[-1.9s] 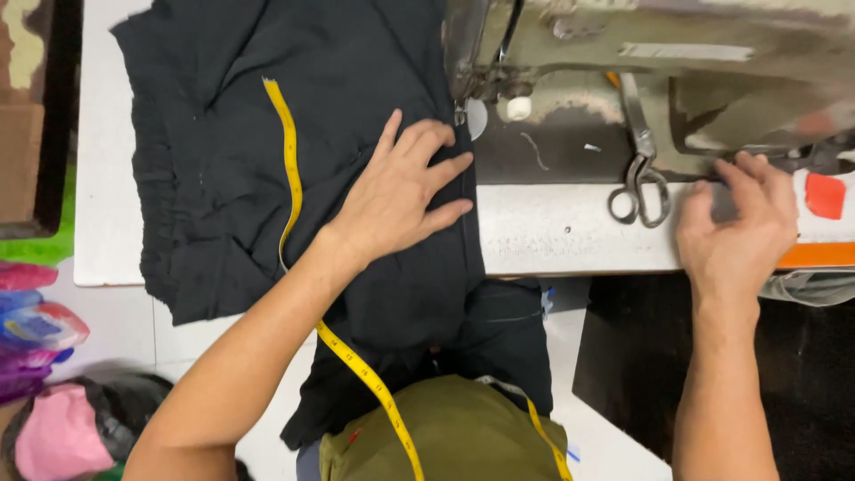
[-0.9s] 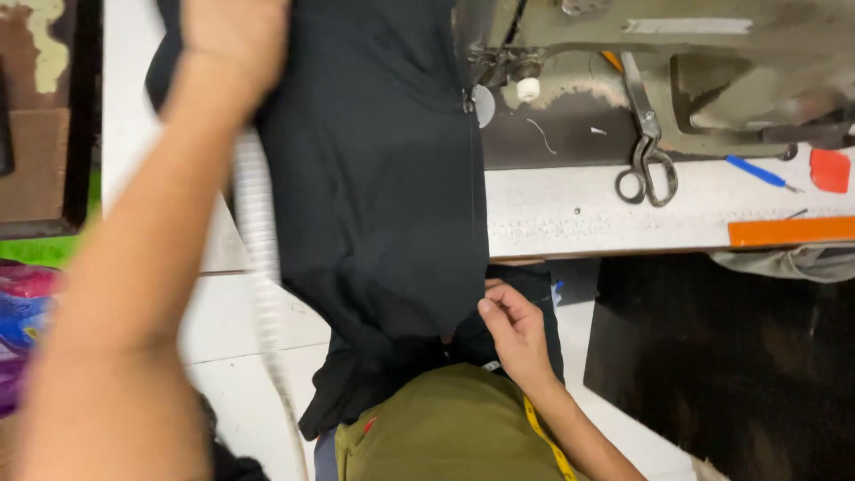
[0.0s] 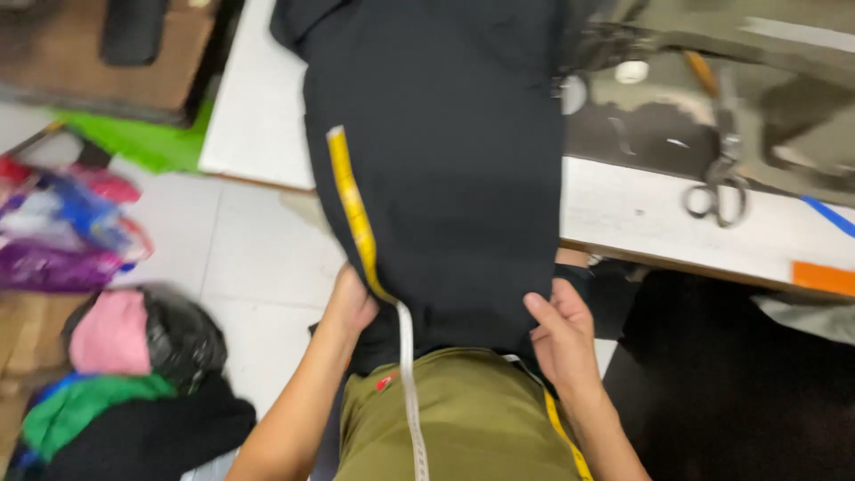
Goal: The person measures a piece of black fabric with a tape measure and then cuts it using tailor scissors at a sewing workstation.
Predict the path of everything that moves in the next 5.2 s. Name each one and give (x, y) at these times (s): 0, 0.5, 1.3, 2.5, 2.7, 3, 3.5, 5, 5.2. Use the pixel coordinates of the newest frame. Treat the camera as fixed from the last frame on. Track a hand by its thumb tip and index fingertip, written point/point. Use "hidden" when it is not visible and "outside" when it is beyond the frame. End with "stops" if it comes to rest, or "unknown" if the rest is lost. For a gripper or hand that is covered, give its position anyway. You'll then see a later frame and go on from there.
black trousers fabric: (434, 174) (438, 162) (426, 110) (443, 163) (436, 153) (454, 127) (455, 83) (483, 60) (484, 59)
left hand: (364, 244)/(371, 235) (324, 236)/(333, 223) (557, 180)/(544, 107) (357, 231)/(367, 223) (312, 227)/(331, 236) (358, 193)/(372, 184) (540, 198)/(532, 130) (548, 155)/(541, 83) (540, 183)/(529, 109)
right hand: (529, 291)/(529, 283) (533, 304)/(537, 316) (526, 311)/(534, 323) (559, 296)/(555, 296) (546, 298)/(547, 301) (583, 236)/(586, 225) (548, 233)/(557, 194) (546, 204)/(566, 165) (547, 205)/(565, 164)

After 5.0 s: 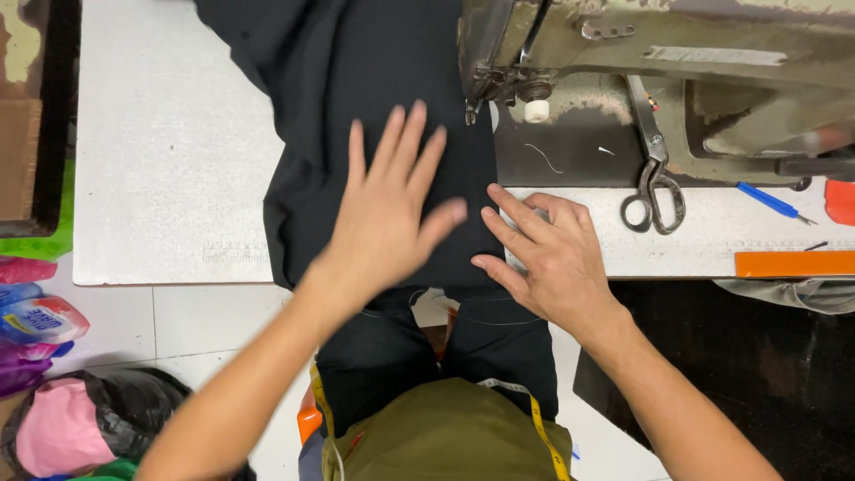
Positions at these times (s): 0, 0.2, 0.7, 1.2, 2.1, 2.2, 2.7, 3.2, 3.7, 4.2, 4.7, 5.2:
black trousers fabric: (367, 114) (368, 112) (368, 96) (375, 103) (386, 158) (390, 174) (385, 135) (383, 102) (391, 144) (389, 144) (384, 162) (391, 152)
left hand: (464, 202)/(441, 124) (462, 236)/(434, 153) (461, 199)/(434, 113) (453, 228)/(422, 140) (327, 288)/(331, 296) (308, 297)/(319, 314) (463, 261)/(438, 186) (469, 223)/(438, 135) (463, 263)/(464, 255) (415, 258)/(425, 251) (314, 283)/(315, 269) (325, 269)/(300, 263)
right hand: (474, 255)/(485, 213) (474, 256)/(484, 213) (477, 245)/(488, 202) (475, 248)/(486, 202) (483, 279)/(482, 255) (481, 278)/(484, 254) (479, 270)/(488, 235) (484, 240)/(489, 197) (486, 277)/(505, 228) (504, 255)/(490, 223) (501, 262)/(489, 240) (496, 236)/(505, 234)

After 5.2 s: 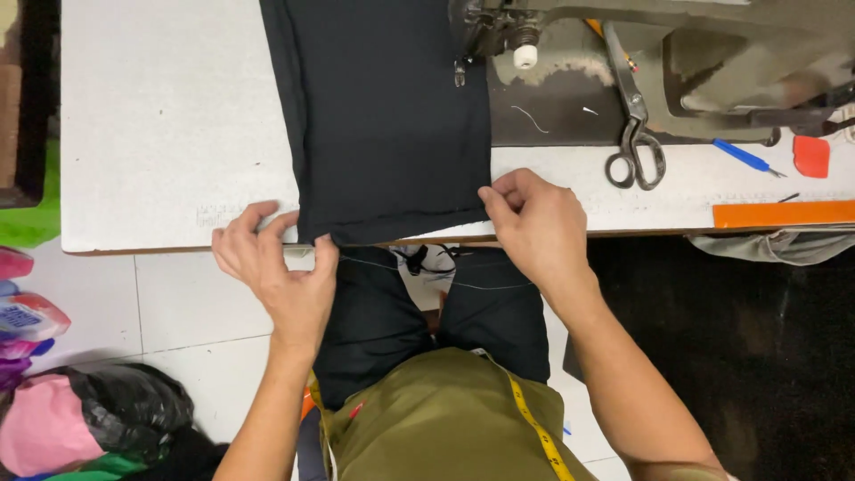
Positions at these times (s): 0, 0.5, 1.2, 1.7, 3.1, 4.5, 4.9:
black trousers fabric: (385, 110) (387, 112) (397, 140) (390, 98) stops
yellow and white tape measure: (318, 401) (318, 401) (318, 401) (318, 401) (341, 315) (340, 218) (345, 222)
left hand: (322, 229)/(298, 220) (303, 240)/(316, 225) (303, 220)/(310, 188) (300, 217)/(298, 187) (386, 205)/(393, 199) (289, 212)/(292, 230) (288, 217)/(288, 231)
right hand: (490, 191)/(498, 192) (491, 215)/(481, 207) (498, 233)/(495, 212) (487, 239)/(480, 222) (491, 238)/(475, 220) (475, 240)/(458, 211) (476, 238)/(456, 210)

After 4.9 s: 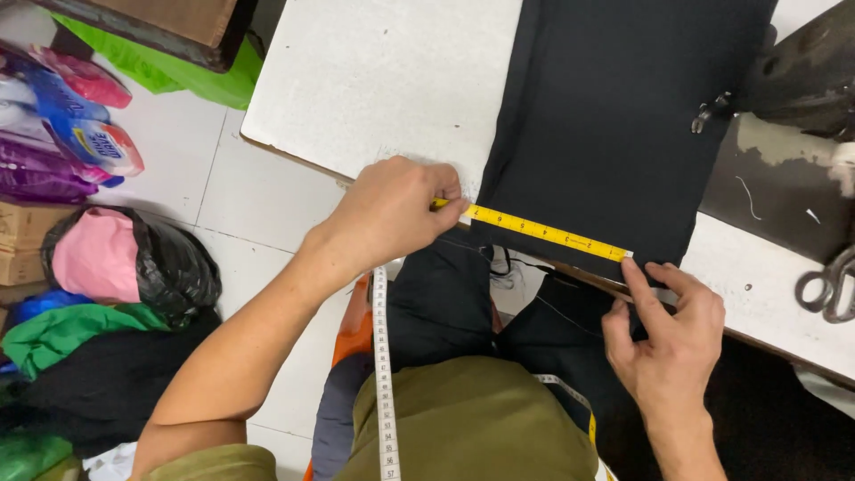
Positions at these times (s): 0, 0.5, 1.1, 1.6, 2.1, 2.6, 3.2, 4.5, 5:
black trousers fabric: (615, 120) (615, 120) (621, 122) (620, 128) (628, 113) (633, 90) (645, 43) outside outside
yellow and white tape measure: (481, 214) (395, 378) stops
left hand: (462, 201)/(449, 212) (628, 257)/(651, 227) (632, 280)/(631, 259) (654, 257)/(638, 257) (633, 292)/(653, 262) (646, 262)/(663, 224) (647, 215)/(685, 175) (652, 169)/(701, 118) (751, 63)/outside
right hand: (627, 297)/(627, 265) (644, 311)/(649, 276) (650, 305)/(659, 274) (625, 305)/(646, 268) (627, 308)/(645, 276) (629, 282)/(668, 241) (655, 239)/(690, 191) outside unknown

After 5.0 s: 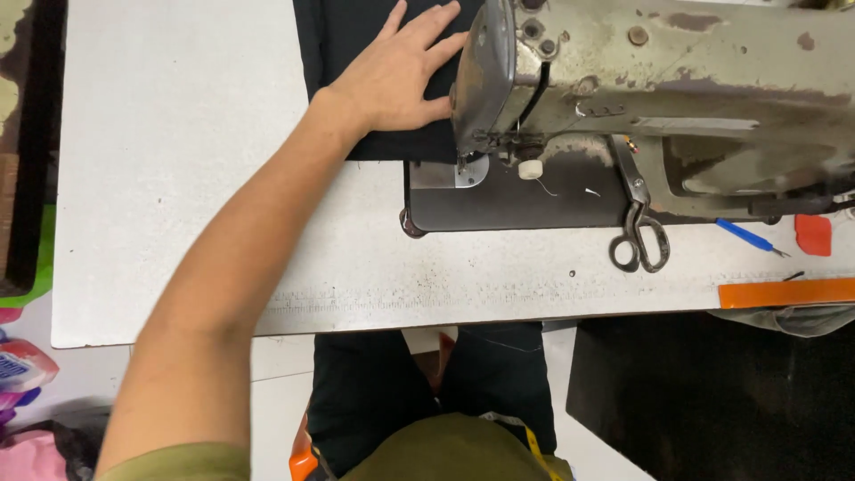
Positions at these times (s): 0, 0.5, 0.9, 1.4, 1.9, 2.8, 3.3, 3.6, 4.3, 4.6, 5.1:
black trousers fabric: (347, 47) (340, 51) (265, 127) (250, 177) (280, 158) (285, 205) (307, 241) (277, 188) (287, 188) (315, 241) (274, 192)
metal tailor scissors: (637, 210) (637, 210) (623, 219) (397, 353) (459, 421) (420, 354) (420, 345) (429, 352) (439, 374) (435, 359) (447, 385)
left hand: (463, 103)/(471, 36) (432, 99)/(450, 65) (255, 199)/(270, 224) (277, 279)/(296, 260) (373, 292)/(369, 201) (388, 324)/(376, 245) (370, 226)/(368, 140) (388, 294)/(391, 201) (396, 299)/(393, 227) (386, 214)/(392, 127) (393, 285)/(397, 194)

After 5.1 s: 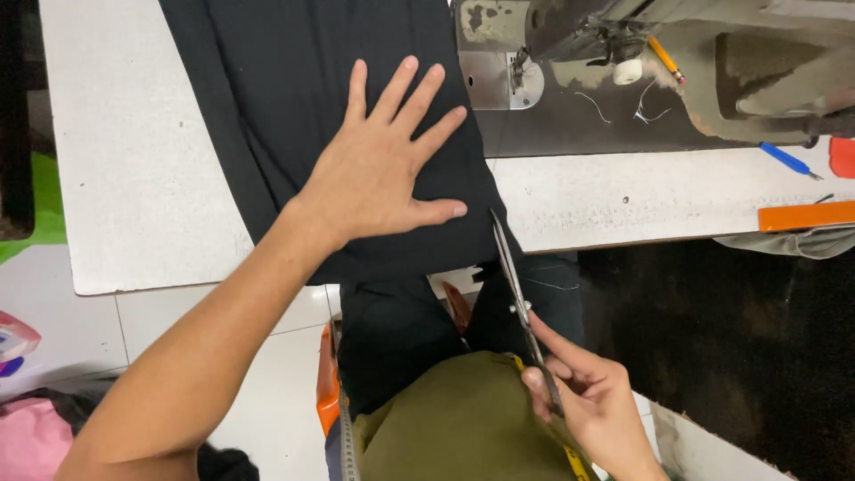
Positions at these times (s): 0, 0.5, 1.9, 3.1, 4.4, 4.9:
black trousers fabric: (327, 107) (346, 134) (310, 118) (316, 113) (346, 125) (330, 196)
metal tailor scissors: (521, 310) (528, 326) (522, 309) (513, 276) (546, 258) (521, 271)
left hand: (463, 210)/(464, 110) (483, 265)/(481, 169) (455, 177)/(457, 107) (472, 193)/(465, 100) (391, 81)/outside (483, 313)/(464, 312)
right hand: (527, 371)/(527, 310) (535, 393)/(537, 326) (529, 375)/(531, 311) (507, 336)/(521, 274) (545, 312)/(554, 258) (526, 332)/(526, 264)

